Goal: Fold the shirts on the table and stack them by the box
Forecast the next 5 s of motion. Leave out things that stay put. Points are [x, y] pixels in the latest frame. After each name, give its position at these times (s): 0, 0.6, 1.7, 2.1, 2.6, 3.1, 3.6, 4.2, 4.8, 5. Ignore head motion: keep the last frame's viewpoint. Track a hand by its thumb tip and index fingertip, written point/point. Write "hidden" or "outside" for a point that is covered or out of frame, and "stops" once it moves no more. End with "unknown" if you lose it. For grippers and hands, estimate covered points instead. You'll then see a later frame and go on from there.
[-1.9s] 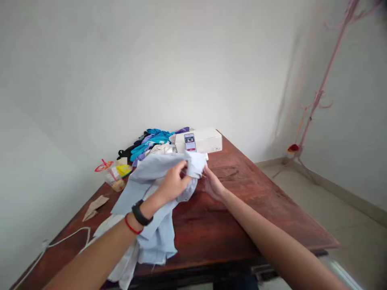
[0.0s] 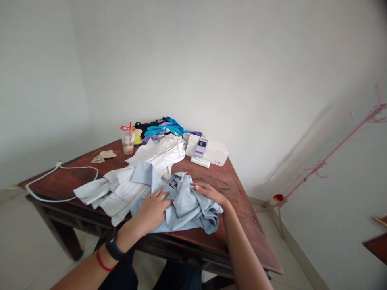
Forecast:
light blue button-up shirt: [183, 203] [180, 209] [200, 233] [201, 231] [199, 229] [208, 230] [203, 202] [187, 226] [203, 236] [203, 228]
left hand: [162, 208]/[174, 203] [153, 197]/[164, 195] [165, 229]/[173, 209] [174, 218]/[182, 199] [174, 221]/[170, 217] [182, 227]/[186, 226] [176, 159]/[178, 151] [175, 185]/[177, 175] [154, 166]/[160, 162] unknown
right hand: [196, 187]/[191, 186] [220, 209]/[212, 202] [253, 221]/[253, 209] [228, 209]/[228, 196] [251, 190]/[247, 187] [279, 171]/[275, 169] [303, 171]/[300, 165] [236, 200]/[239, 205] outside/[368, 252] unknown

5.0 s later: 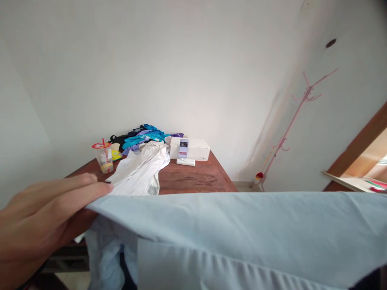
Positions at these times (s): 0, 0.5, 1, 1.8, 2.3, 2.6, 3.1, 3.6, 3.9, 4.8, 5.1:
light blue button-up shirt: [193, 223] [196, 215] [190, 220] [191, 223] [190, 222] [190, 223] [191, 223] [191, 223] [188, 225] [181, 216] [182, 216]

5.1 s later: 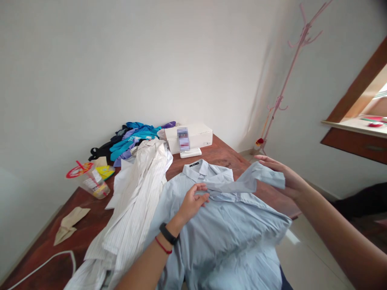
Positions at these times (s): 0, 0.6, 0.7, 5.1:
light blue button-up shirt: [218, 227] [219, 228] [219, 225] [226, 222]
left hand: [211, 194]/[206, 187] [178, 184]/[195, 172] [176, 182]/[190, 170] [179, 199]/[179, 186]
right hand: [258, 164]/[254, 159] [210, 220]/[197, 218] [207, 220]/[199, 218] unknown

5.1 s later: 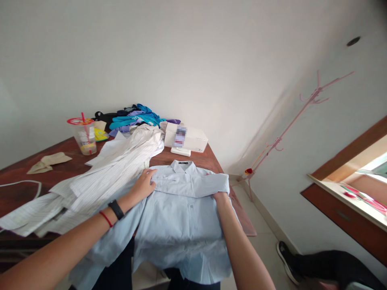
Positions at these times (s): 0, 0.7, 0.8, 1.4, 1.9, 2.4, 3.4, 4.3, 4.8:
light blue button-up shirt: [183, 217] [182, 221] [182, 221] [183, 218] [185, 210] stops
left hand: [153, 181]/[158, 171] [157, 181]/[159, 175] [157, 181]/[158, 175] [157, 180]/[160, 175] [158, 179]/[160, 176] [157, 181]/[160, 178] [229, 178]/[230, 178] [231, 190]/[228, 176] [230, 202]/[230, 189]

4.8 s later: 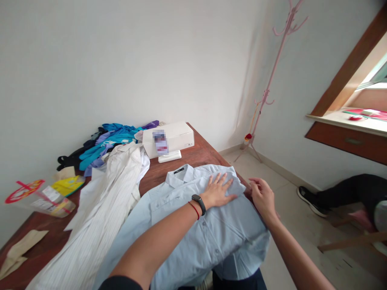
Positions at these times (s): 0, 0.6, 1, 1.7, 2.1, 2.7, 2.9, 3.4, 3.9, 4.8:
left hand: [239, 196]/[234, 178] [210, 200]/[208, 186] [186, 210]/[186, 193] [184, 211]/[183, 194] stops
right hand: [250, 182]/[246, 180] [236, 190]/[233, 182] [218, 181]/[217, 172] [213, 180]/[218, 170] [213, 180]/[218, 170] unknown

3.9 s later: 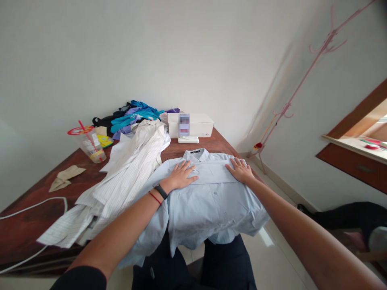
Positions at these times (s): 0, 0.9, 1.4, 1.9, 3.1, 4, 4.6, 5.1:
light blue button-up shirt: [206, 196] [206, 197] [206, 197] [206, 198] [205, 197] [208, 204] [205, 201] [209, 204]

